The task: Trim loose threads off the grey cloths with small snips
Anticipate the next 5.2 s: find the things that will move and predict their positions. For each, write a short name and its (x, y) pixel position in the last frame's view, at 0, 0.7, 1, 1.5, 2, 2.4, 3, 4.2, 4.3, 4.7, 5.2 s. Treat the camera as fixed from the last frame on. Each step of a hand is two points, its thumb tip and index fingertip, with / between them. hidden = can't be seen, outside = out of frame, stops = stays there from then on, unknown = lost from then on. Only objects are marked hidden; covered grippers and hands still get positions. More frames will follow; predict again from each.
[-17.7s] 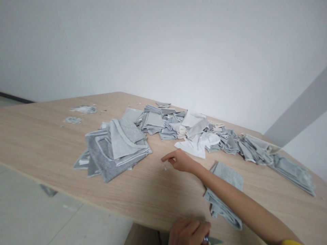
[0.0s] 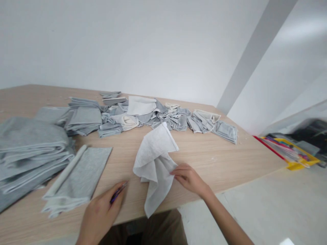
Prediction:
purple-handled thread snips: (118, 193) (117, 193) (114, 201) (163, 181) (157, 182) (156, 182) (156, 183) (165, 186) (165, 185) stops
white cloth: (156, 163) (159, 165) (159, 164) (161, 158) (161, 157) (159, 159) (158, 159) (151, 168) (151, 164) (151, 159) (152, 160)
left hand: (123, 192)/(125, 184) (124, 191)/(124, 183) (129, 193)/(130, 186) (171, 181)/(169, 180) (167, 178)/(165, 181) (166, 179)/(165, 183) (165, 180)/(165, 182) (166, 186)/(167, 190) (165, 186)/(167, 191) (165, 184)/(168, 188) (166, 183)/(168, 186)
right hand: (175, 178)/(169, 177) (171, 176)/(176, 181) (169, 175)/(175, 180) (170, 175)/(174, 181) (171, 171)/(172, 176) (171, 182)/(170, 179) (168, 181)/(167, 181) (120, 153)/(120, 156) (136, 141)/(136, 144) (208, 148)/(207, 151) (219, 158)/(216, 159)

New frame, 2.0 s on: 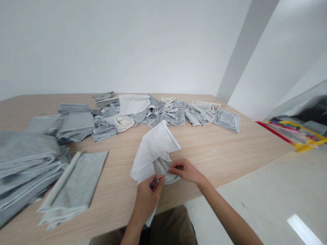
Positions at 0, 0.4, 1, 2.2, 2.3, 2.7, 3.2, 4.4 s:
purple-handled thread snips: (154, 182) (153, 182) (154, 183) (163, 186) stops
white cloth: (155, 157) (154, 159) (153, 159) (151, 168) (151, 163) (150, 158) stops
left hand: (164, 178)/(164, 180) (164, 179)/(163, 182) (163, 179)/(164, 181) (164, 186)/(166, 189) (164, 186)/(166, 190) (163, 184)/(167, 187) stops
right hand: (168, 170)/(170, 175) (169, 182)/(168, 178) (166, 181)/(165, 181) (103, 160)/(103, 164) (120, 145)/(121, 148) (207, 141)/(207, 144) (220, 150)/(217, 151) (206, 160)/(204, 150)

